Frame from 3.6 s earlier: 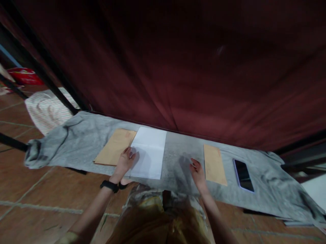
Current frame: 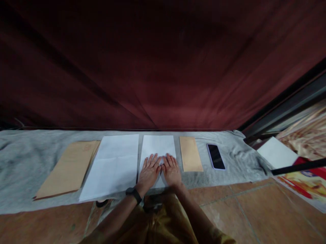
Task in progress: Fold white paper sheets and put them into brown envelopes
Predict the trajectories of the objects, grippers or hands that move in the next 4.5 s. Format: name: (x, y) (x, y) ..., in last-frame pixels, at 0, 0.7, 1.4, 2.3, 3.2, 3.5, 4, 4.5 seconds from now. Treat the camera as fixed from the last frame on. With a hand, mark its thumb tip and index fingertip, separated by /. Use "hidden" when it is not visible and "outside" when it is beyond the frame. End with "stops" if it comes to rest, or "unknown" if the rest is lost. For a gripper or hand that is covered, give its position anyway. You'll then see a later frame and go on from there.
left hand: (159, 167)/(161, 159) (158, 169)/(159, 159) (157, 159)/(157, 151) (157, 160)/(156, 151) (163, 174)/(161, 162) (158, 174)/(161, 163) (155, 163)/(151, 154) (147, 171)/(145, 162)
right hand: (164, 166)/(163, 157) (160, 155)/(160, 148) (161, 158)/(161, 150) (161, 158)/(161, 149) (163, 146)/(164, 139) (163, 166)/(162, 158) (163, 168)/(162, 159) (169, 175)/(167, 166)

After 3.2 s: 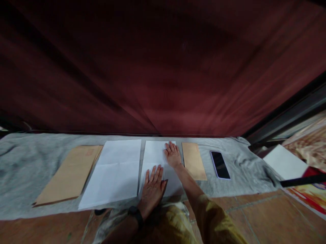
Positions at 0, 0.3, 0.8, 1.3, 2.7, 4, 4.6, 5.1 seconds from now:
left hand: (165, 181)/(163, 169) (160, 181)/(163, 170) (157, 170)/(153, 160) (148, 178)/(147, 168) (161, 198)/(166, 184) (160, 173)/(155, 163) (161, 175)/(163, 165) (161, 175)/(156, 164)
right hand: (165, 152)/(166, 145) (165, 174)/(164, 164) (165, 175)/(165, 165) (171, 183)/(169, 173) (172, 195)/(168, 182) (165, 180)/(163, 170) (166, 172)/(165, 163) (166, 172)/(167, 162)

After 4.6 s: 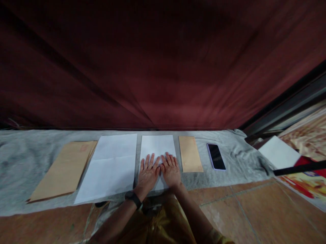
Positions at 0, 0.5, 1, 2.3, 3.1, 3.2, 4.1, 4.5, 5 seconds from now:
creased white paper sheet: (158, 157) (158, 157) (158, 157) (158, 157) (158, 157) (158, 157) (157, 159) (160, 128) (157, 159)
left hand: (157, 168)/(159, 158) (158, 169)/(153, 158) (157, 177)/(155, 165) (145, 195)/(152, 179) (151, 155)/(149, 147) (153, 155)/(150, 147) (147, 146)/(145, 145) (143, 122)/(143, 120) (128, 163)/(134, 163)
right hand: (162, 165)/(162, 156) (162, 166)/(164, 156) (163, 166)/(165, 156) (168, 180)/(168, 168) (165, 158)/(165, 150) (163, 156)/(163, 148) (170, 144)/(171, 145) (180, 120)/(180, 121) (185, 163)/(185, 163)

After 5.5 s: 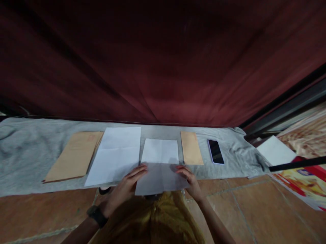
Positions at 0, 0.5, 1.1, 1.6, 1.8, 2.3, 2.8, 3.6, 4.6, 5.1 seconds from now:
creased white paper sheet: (161, 163) (161, 154) (159, 152) stops
left hand: (135, 182)/(149, 172) (134, 168)/(153, 158) (137, 168)/(151, 159) (135, 170)/(151, 160) (136, 169)/(152, 159) (137, 167)/(151, 158) (160, 157)/(160, 148) (160, 162)/(159, 152) (162, 164)/(161, 153) (159, 165)/(158, 154)
right hand: (179, 179)/(175, 175) (179, 166)/(174, 157) (177, 168)/(172, 157) (180, 165)/(173, 157) (167, 162)/(166, 153) (164, 161)/(165, 151) (164, 161)/(164, 151) (165, 159)/(165, 150) (166, 137)/(167, 131) (166, 162)/(166, 152)

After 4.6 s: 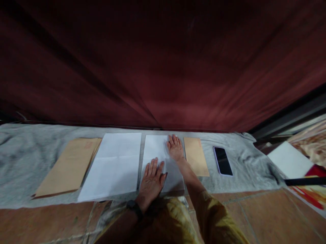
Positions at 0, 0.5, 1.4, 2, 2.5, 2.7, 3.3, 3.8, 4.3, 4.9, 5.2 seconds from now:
creased white paper sheet: (162, 159) (162, 159) (162, 159) (162, 159) (162, 159) (162, 159) (159, 168) (162, 171) (162, 171) (163, 173) (162, 165)
left hand: (164, 175)/(163, 163) (161, 176)/(159, 163) (160, 150)/(155, 142) (162, 184)/(163, 171) (157, 192)/(161, 179) (155, 192)/(161, 179) (152, 198)/(159, 192) (142, 192)/(150, 186) (147, 185)/(147, 184) (146, 187)/(153, 183) (148, 177)/(150, 178)
right hand: (168, 144)/(170, 137) (168, 172)/(169, 161) (167, 175)/(169, 163) (168, 175)/(169, 163) (171, 184)/(168, 172) (172, 193)/(169, 178) (179, 192)/(172, 184) (182, 189)/(177, 185) (182, 184)/(179, 181) (176, 185)/(173, 179) (177, 175)/(174, 172)

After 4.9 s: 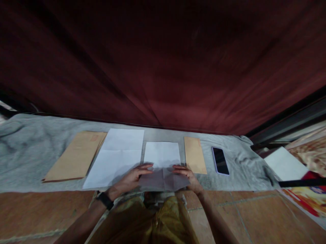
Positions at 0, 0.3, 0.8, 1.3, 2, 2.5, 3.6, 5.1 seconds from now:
creased white paper sheet: (163, 168) (163, 160) (163, 155) stops
left hand: (147, 179)/(153, 176) (149, 170)/(150, 172) (149, 158)/(147, 163) (147, 157)/(145, 158) (147, 156)/(145, 157) (147, 155)/(144, 158) (148, 155)/(145, 156) (167, 173)/(166, 160)
right hand: (175, 179)/(173, 174) (176, 170)/(173, 168) (177, 160)/(178, 162) (179, 158)/(179, 158) (178, 156)/(180, 155) stops

